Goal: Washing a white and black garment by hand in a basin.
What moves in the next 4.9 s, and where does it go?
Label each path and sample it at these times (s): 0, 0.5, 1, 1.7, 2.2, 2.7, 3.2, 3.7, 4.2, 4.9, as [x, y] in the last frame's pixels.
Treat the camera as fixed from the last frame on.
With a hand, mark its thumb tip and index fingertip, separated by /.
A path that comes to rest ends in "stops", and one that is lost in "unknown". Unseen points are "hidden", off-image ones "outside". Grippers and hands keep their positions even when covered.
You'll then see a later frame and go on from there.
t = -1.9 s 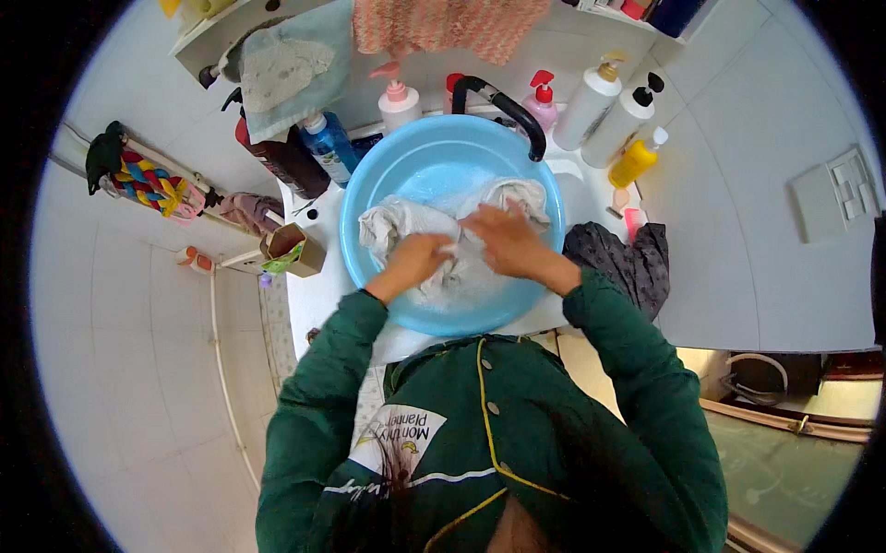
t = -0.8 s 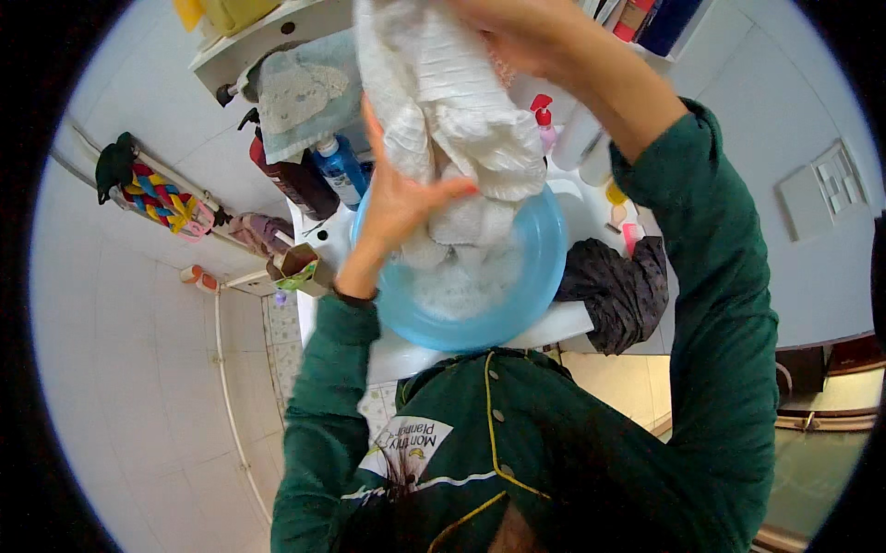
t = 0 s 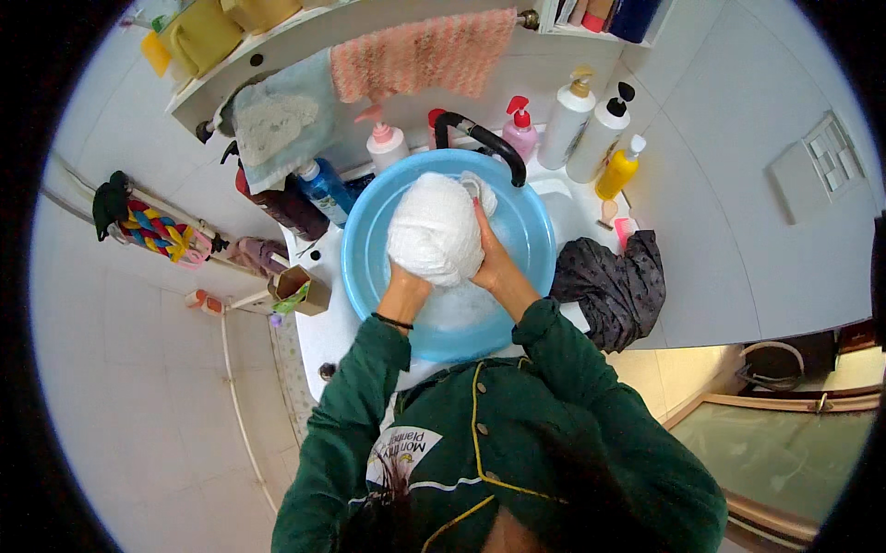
white garment: [436, 228] [430, 237] [426, 234] [427, 215] [427, 207] [442, 225] [432, 240] [411, 255] [410, 238] [427, 253]
left hand: [397, 214]/[423, 200] [392, 234]/[412, 222] [410, 215]/[408, 205] [404, 177]/[415, 168] [402, 190]/[386, 180] [398, 215]/[385, 211] [401, 210]/[397, 204] [384, 217]/[395, 214] [392, 204]/[389, 194] [397, 236]/[416, 223]
right hand: [471, 201]/[444, 204] [459, 210]/[454, 207] [466, 204]/[470, 203] [433, 169]/[423, 171] [473, 179]/[415, 193] [449, 195]/[456, 179] [435, 208]/[433, 189] [422, 204]/[407, 205] [433, 173]/[444, 168] [454, 216]/[447, 213]

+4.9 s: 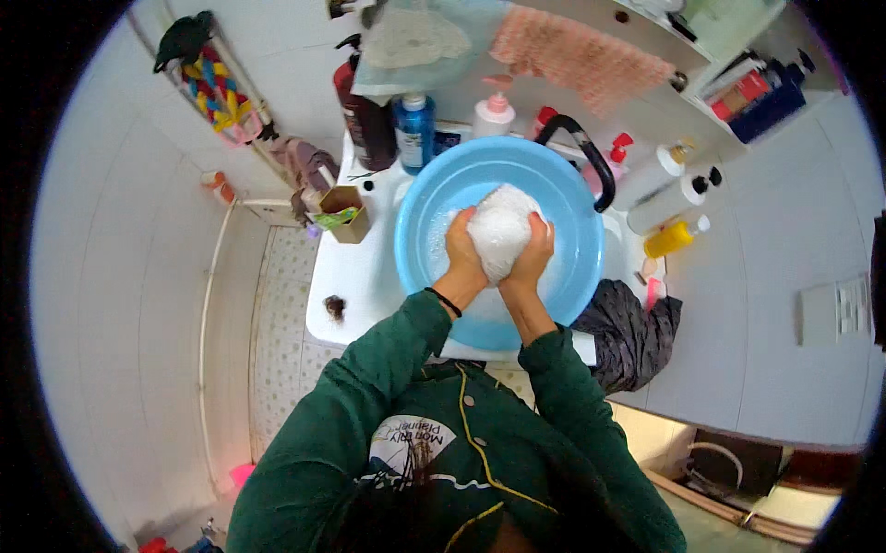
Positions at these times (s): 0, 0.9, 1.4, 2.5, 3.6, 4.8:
white garment: [500, 232] [508, 243] [500, 254] [348, 240] stops
black garment: [630, 332] [630, 332] [630, 332] [630, 332] [708, 306] [483, 262]
brown toothbrush cup: [343, 214] [348, 217] [346, 178] stops
left hand: [469, 204]/[490, 201] [375, 232]/[338, 214] [361, 191]/[326, 178] [333, 243]/[315, 224] [511, 304]/[521, 265] [467, 246]/[475, 226]
right hand: [535, 211]/[527, 205] [552, 230]/[527, 216] [545, 237]/[519, 224] [438, 285]/[454, 242] [737, 339]/[767, 315] [487, 268]/[503, 224]

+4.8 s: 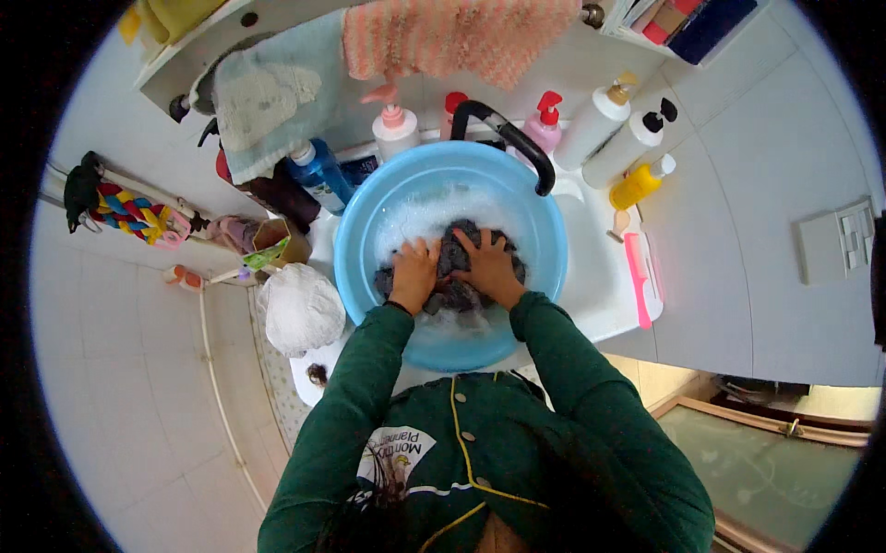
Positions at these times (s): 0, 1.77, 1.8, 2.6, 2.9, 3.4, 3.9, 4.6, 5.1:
left hand: [429, 260]/[432, 237] [412, 231]/[413, 236] [414, 235]/[411, 239] [428, 251]/[422, 236] [417, 227]/[416, 240] [455, 301]/[445, 263] [414, 207]/[412, 216] [450, 294]/[432, 251] [436, 215]/[425, 218]
right hand: [457, 275]/[459, 226] [444, 308]/[455, 265] [444, 308]/[457, 263] [460, 262]/[460, 231] [458, 283]/[471, 256] [458, 305]/[461, 260] [443, 250]/[459, 222] [447, 317]/[453, 256] [450, 243]/[467, 230]

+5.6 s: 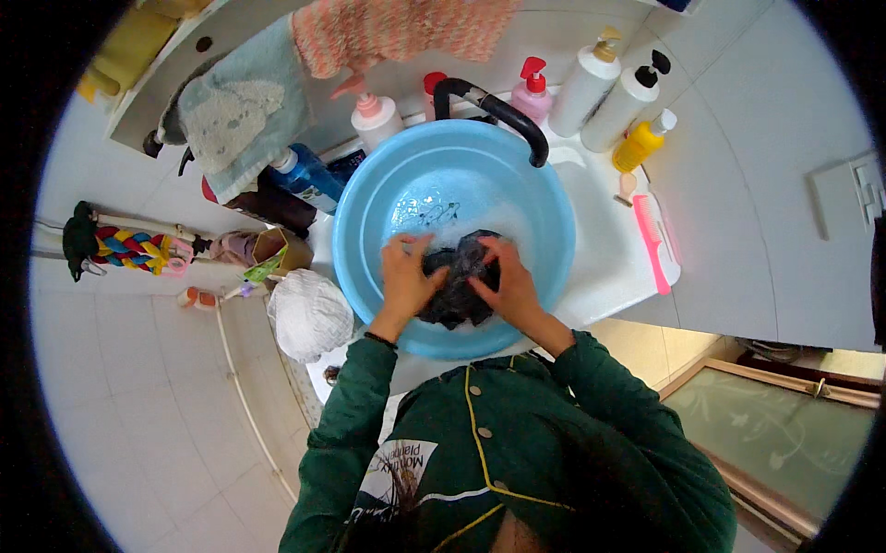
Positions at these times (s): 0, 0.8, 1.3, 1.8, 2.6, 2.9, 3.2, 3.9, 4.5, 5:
black garment: [458, 281] [454, 271] [458, 282] [469, 265] [452, 243] [452, 269] [455, 270] [439, 251] [451, 262] [436, 265]
left hand: [437, 257]/[418, 229] [426, 226]/[418, 232] [438, 274]/[434, 259] [441, 281]/[427, 259] [432, 211]/[433, 212] [438, 229]/[441, 226] [446, 279]/[425, 250] [408, 209]/[428, 213] [456, 282]/[441, 245] [393, 205]/[416, 208]
right hand: [472, 276]/[483, 243] [461, 237]/[472, 212] [478, 273]/[480, 246] [484, 229]/[492, 215] [464, 254]/[464, 210] [479, 317]/[462, 277] [466, 304]/[464, 252] [451, 277]/[443, 236] [471, 299]/[462, 248] [442, 256]/[445, 215]

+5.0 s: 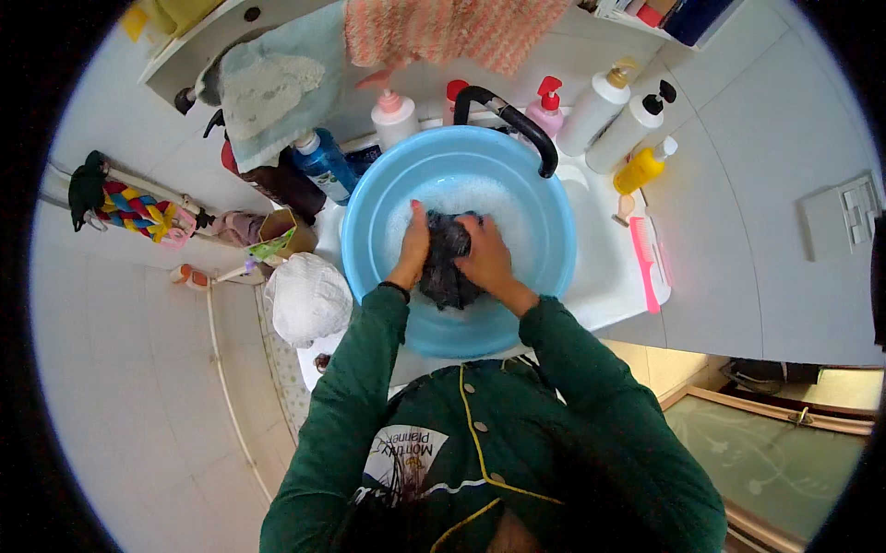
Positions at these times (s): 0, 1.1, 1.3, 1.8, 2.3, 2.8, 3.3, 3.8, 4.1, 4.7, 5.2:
black garment: [447, 263] [455, 251] [446, 259] [473, 267] [470, 267] [462, 272] [475, 267] [463, 275] [466, 269] [459, 248] [473, 270]
left hand: [415, 198]/[435, 206] [437, 211]/[428, 201] [417, 206]/[427, 214] [470, 283]/[460, 252] [464, 229]/[446, 213] [447, 250]/[443, 234] [464, 244]/[448, 220] [450, 223]/[453, 244] [462, 287]/[453, 264] [448, 215]/[438, 203] [469, 264]/[459, 243]
right hand: [454, 254]/[462, 216] [452, 245]/[473, 214] [449, 273]/[456, 244] [473, 298]/[465, 248] [468, 238]/[470, 213] [469, 298]/[476, 244] [475, 265]/[475, 221] [482, 310]/[474, 271] [466, 310]/[465, 254] [463, 245]/[471, 205] [472, 300]/[475, 238]

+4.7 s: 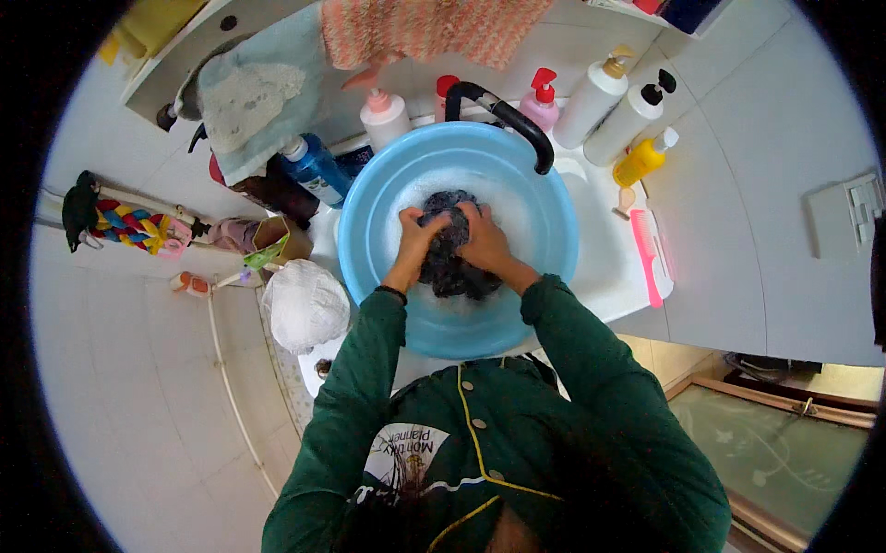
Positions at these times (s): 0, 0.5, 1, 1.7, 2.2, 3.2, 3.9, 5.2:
black garment: [451, 247] [466, 270] [451, 258] [461, 268] [462, 249] [460, 247] [456, 272] [458, 273]
left hand: [438, 215]/[427, 203] [462, 264]/[451, 243] [432, 250]/[428, 219] [456, 266]/[441, 238] [441, 240]/[433, 215] [455, 267]/[456, 230] [445, 227]/[427, 215] [450, 281]/[438, 252]
right hand: [455, 245]/[460, 203] [467, 301]/[466, 238] [453, 270]/[457, 219] [464, 309]/[464, 245] [467, 267]/[471, 226] [461, 268]/[460, 222] [467, 289]/[477, 240] [477, 307]/[464, 259]

